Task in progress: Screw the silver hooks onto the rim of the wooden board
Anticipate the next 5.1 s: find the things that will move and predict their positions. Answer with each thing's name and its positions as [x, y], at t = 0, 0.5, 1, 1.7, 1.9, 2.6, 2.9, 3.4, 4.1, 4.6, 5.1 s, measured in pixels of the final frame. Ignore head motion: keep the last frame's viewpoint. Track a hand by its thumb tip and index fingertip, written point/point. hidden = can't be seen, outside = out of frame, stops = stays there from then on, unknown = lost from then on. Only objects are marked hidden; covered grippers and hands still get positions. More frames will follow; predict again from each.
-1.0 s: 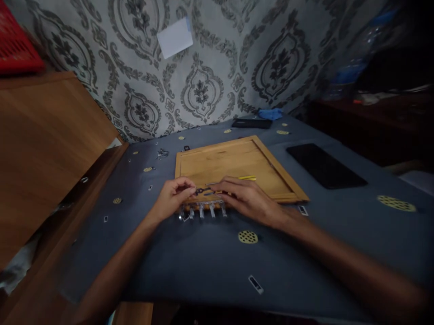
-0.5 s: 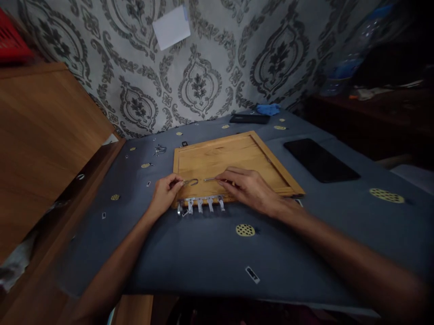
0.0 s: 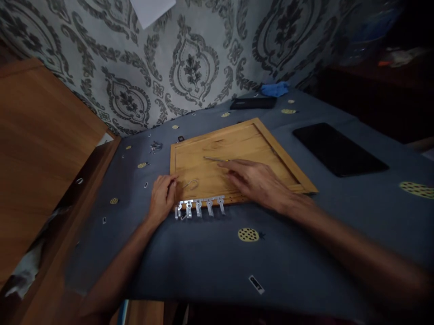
silver hook: [191, 183] [191, 183] [202, 185] [220, 178] [221, 179] [220, 185] [219, 186] [227, 197] [233, 203] stops
left hand: [175, 181]/[179, 179] [180, 183]/[184, 184] [192, 180]/[190, 190] [213, 182]/[216, 173] [225, 192]/[217, 170] [225, 194]/[219, 177] [220, 193]/[217, 180] [228, 205]/[226, 189] [234, 214]/[233, 201] stops
right hand: [228, 173]/[218, 166] [220, 183]/[215, 187] [217, 187]/[206, 182] [222, 189]/[223, 192] [222, 190]/[222, 193] [220, 191]/[221, 202] [220, 193]/[223, 204] [240, 185]/[239, 190] [242, 201]/[238, 202] stops

